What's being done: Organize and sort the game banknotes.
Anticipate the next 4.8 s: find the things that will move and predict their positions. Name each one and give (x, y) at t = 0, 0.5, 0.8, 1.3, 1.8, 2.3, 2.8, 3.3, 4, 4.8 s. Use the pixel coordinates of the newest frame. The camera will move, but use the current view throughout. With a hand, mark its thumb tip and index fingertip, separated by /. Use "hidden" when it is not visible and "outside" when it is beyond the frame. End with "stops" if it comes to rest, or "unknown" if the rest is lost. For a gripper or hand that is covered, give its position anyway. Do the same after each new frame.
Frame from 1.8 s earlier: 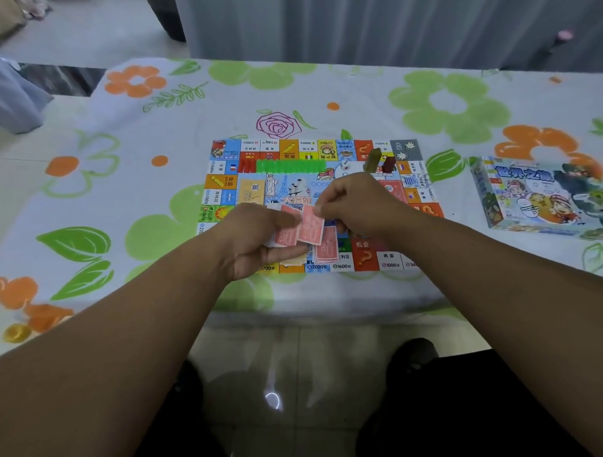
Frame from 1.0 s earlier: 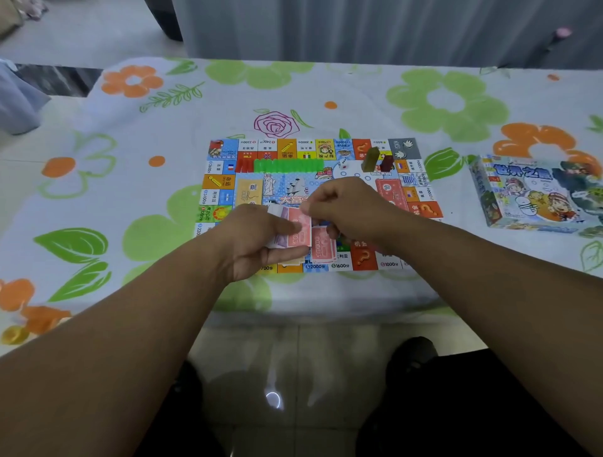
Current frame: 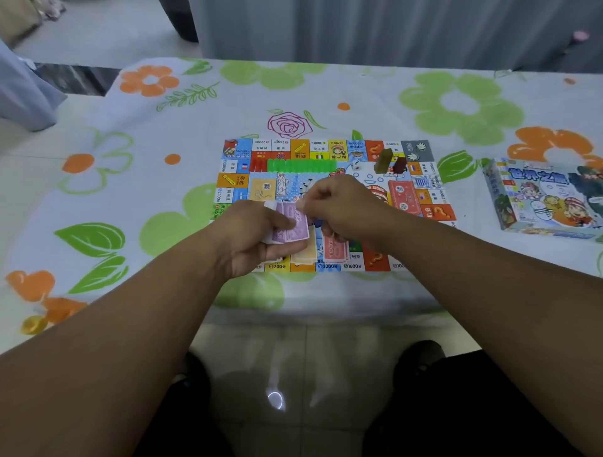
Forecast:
stack of game banknotes: (277, 223) (229, 222) (232, 228) (242, 228) (227, 231) (232, 230) (223, 238) (229, 230) (225, 235) (253, 225)
purple banknote: (295, 222) (272, 229) (268, 241) (272, 249) hidden hidden hidden hidden hidden hidden
purple banknote: hidden hidden hidden (259, 226) (267, 242) (269, 246) hidden hidden hidden hidden
purple banknote: hidden hidden hidden hidden hidden (247, 229) (266, 240) (268, 242) hidden hidden
purple banknote: hidden hidden hidden hidden hidden hidden hidden (241, 231) (266, 241) (269, 250)
left hand: (294, 229)/(295, 217) (240, 221)/(244, 217) (240, 220)/(246, 212) (257, 233)/(261, 221) (227, 229)/(240, 220) (245, 236)/(251, 221) (230, 226)/(236, 221) (240, 236)/(249, 218) (233, 228)/(238, 220) (275, 229)/(278, 210)
right hand: (301, 202)/(307, 213) (285, 218)/(287, 219) (279, 228)/(291, 229) (262, 213)/(266, 215) (268, 229)/(278, 228) (250, 202)/(258, 216) (273, 227)/(280, 229) (260, 210)/(273, 219) (275, 227)/(280, 229) (277, 205)/(281, 213)

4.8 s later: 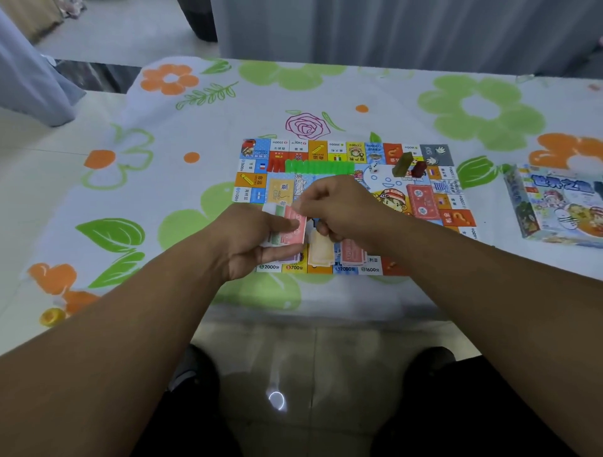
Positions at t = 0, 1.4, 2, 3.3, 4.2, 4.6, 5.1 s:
stack of game banknotes: (274, 225) (277, 228) (217, 222) (238, 228) (232, 229) (219, 231) (247, 223)
red banknote: (294, 225) (353, 255) stops
green banknote: hidden (297, 228) (257, 236) (254, 254) hidden hidden hidden
green banknote: hidden hidden hidden hidden (249, 228) (253, 238) (258, 257)
left hand: (296, 230)/(298, 211) (295, 232)/(301, 212) (230, 222)/(234, 224) (247, 228)/(254, 223) (247, 230)/(249, 221) (222, 222)/(230, 216) (266, 228)/(269, 212)
right hand: (298, 206)/(302, 214) (303, 204)/(312, 216) (267, 223)/(273, 223) (289, 224)/(290, 227) (259, 213)/(265, 215) (262, 223)/(271, 223) (275, 206)/(278, 210)

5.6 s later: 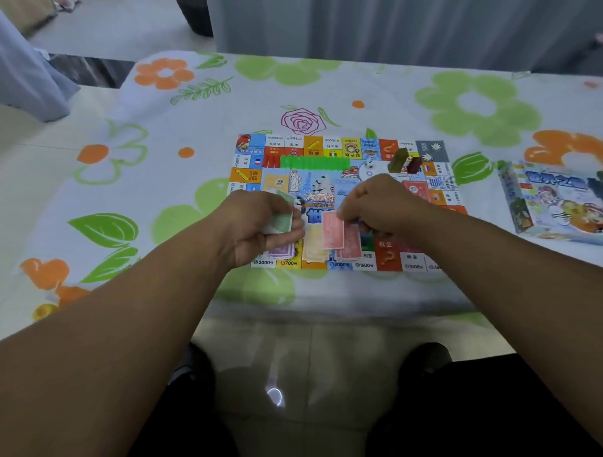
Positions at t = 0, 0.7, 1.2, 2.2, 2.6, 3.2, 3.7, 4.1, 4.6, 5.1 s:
stack of game banknotes: (281, 216) (289, 220) (243, 215) (216, 225) (205, 232) (233, 221) (257, 217) (297, 216) (323, 224) (334, 223)
red banknote: (333, 230) (349, 247) stops
green banknote: hidden (309, 219) (282, 214) (249, 240) hidden hidden hidden hidden hidden hidden
green banknote: hidden hidden hidden (230, 223) (246, 238) (248, 253) hidden hidden hidden hidden
teal banknote: hidden hidden hidden hidden hidden (250, 218) (300, 216) (347, 229) (381, 246) (381, 246)
left hand: (289, 213)/(294, 212) (307, 227)/(312, 209) (252, 220)/(259, 207) (241, 229)/(236, 218) (211, 222)/(216, 217) (248, 225)/(250, 212) (272, 222)/(276, 213) (307, 212)/(308, 209) (324, 224)/(333, 216) (350, 230)/(355, 218)
right hand: (344, 215)/(350, 219) (326, 200)/(332, 209) (293, 201)/(296, 206) (242, 208)/(248, 211) (252, 218)/(261, 220) (254, 199)/(261, 206) (312, 202)/(312, 203) (357, 214)/(358, 218) (389, 229)/(389, 229) (360, 207)/(364, 213)

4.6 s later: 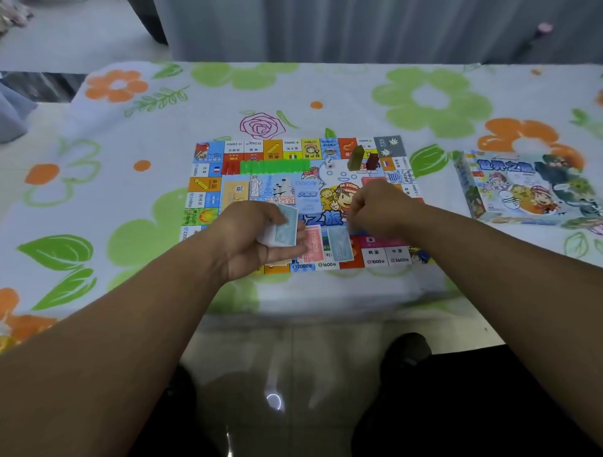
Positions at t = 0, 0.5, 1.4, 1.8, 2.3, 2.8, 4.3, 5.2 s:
stack of game banknotes: (282, 227) (291, 226) (297, 227) (297, 228) (297, 227) (303, 227) (292, 227) (259, 204)
teal banknote: hidden (309, 226) (343, 245) hidden hidden hidden hidden hidden
teal banknote: hidden hidden (313, 228) (340, 230) (343, 243) hidden hidden hidden
teal banknote: hidden hidden hidden hidden (311, 227) (334, 225) hidden hidden
left hand: (281, 228)/(291, 218) (307, 231)/(313, 219) (313, 235)/(317, 220) (307, 231)/(312, 225) (311, 236)/(317, 221) (316, 235)/(320, 222) (293, 230)/(301, 219) (273, 206)/(282, 195)
right hand: (348, 226)/(349, 226) (315, 207)/(321, 213) (326, 204)/(332, 214) (344, 218)/(348, 218) (342, 216)/(345, 217) (338, 212)/(342, 213) (345, 225)/(345, 219) (285, 183)/(290, 187)

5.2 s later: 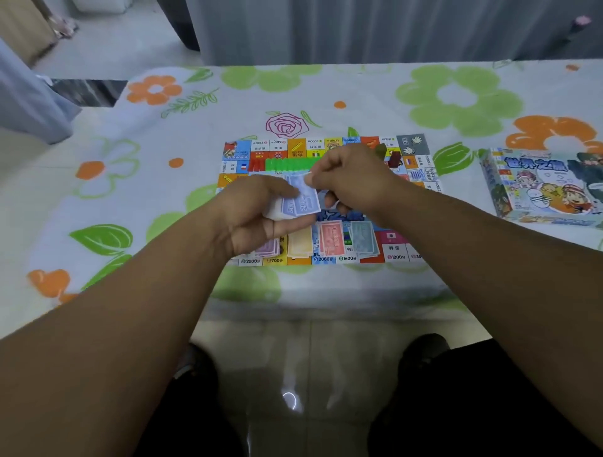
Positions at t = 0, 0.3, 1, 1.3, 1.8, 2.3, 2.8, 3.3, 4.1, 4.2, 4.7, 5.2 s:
stack of game banknotes: (284, 198) (262, 189) (331, 223) (338, 226) (351, 223) (358, 230) (355, 228) (348, 230) (316, 224) (307, 222) (262, 218) (267, 228)
blue banknote: (301, 195) (285, 189) (386, 229) (395, 234) (399, 237) hidden hidden hidden hidden hidden hidden hidden
blue banknote: hidden hidden hidden hidden (366, 223) (393, 237) (400, 241) hidden hidden hidden hidden hidden
blue banknote: hidden hidden hidden hidden hidden hidden (378, 227) (397, 239) (396, 245) stops
yellow banknote: hidden hidden hidden hidden hidden hidden hidden hidden (337, 223) (335, 216) (309, 224) (300, 240)
left hand: (297, 200)/(305, 190) (274, 194)/(279, 182) (342, 229)/(337, 217) (351, 231)/(341, 221) (366, 226)/(356, 218) (361, 229)/(371, 224) (374, 233)/(373, 221) (355, 230)/(358, 223) (338, 225)/(335, 219) (320, 219)/(318, 217) (264, 214)/(270, 205) (269, 230)/(277, 217)
right hand: (309, 178)/(313, 182) (297, 176)/(297, 178) (395, 215)/(396, 215) (401, 224)/(406, 218) (375, 210)/(379, 210) (407, 222)/(412, 218) (380, 213)/(381, 213) (404, 226)/(404, 221) (343, 208)/(346, 208) (344, 202)/(345, 203) (315, 207)/(318, 209) (307, 215)/(314, 215)

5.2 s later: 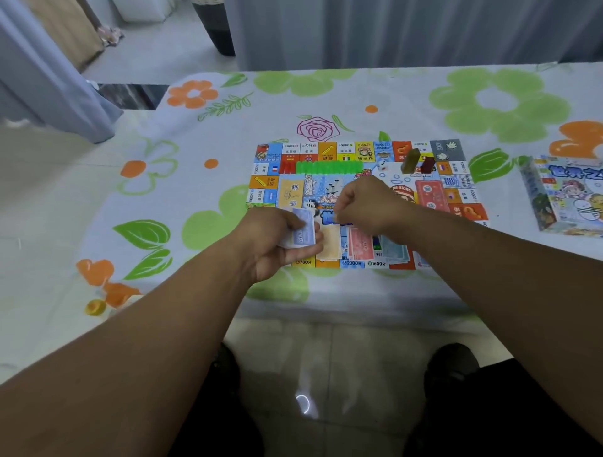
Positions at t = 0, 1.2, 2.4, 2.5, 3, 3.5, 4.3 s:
stack of game banknotes: (298, 229) (369, 227) (305, 220) (301, 221) (301, 225) (293, 230) (292, 232)
blue banknote: (302, 228) (426, 243) (426, 257) stops
yellow banknote: hidden (376, 226) (338, 234) (332, 238) (331, 244) hidden hidden
yellow banknote: hidden hidden hidden hidden (314, 223) (330, 238) (328, 252)
left hand: (300, 231)/(307, 219) (372, 229)/(380, 221) (306, 213)/(312, 206) (300, 215)/(306, 208) (312, 227)/(313, 212) (297, 225)/(301, 217) (295, 228)/(302, 218)
right hand: (337, 218)/(343, 218) (431, 230)/(431, 225) (347, 224)/(350, 221) (340, 228)/(344, 224) (321, 200)/(328, 212) (338, 222)/(340, 224) (335, 213)/(336, 216)

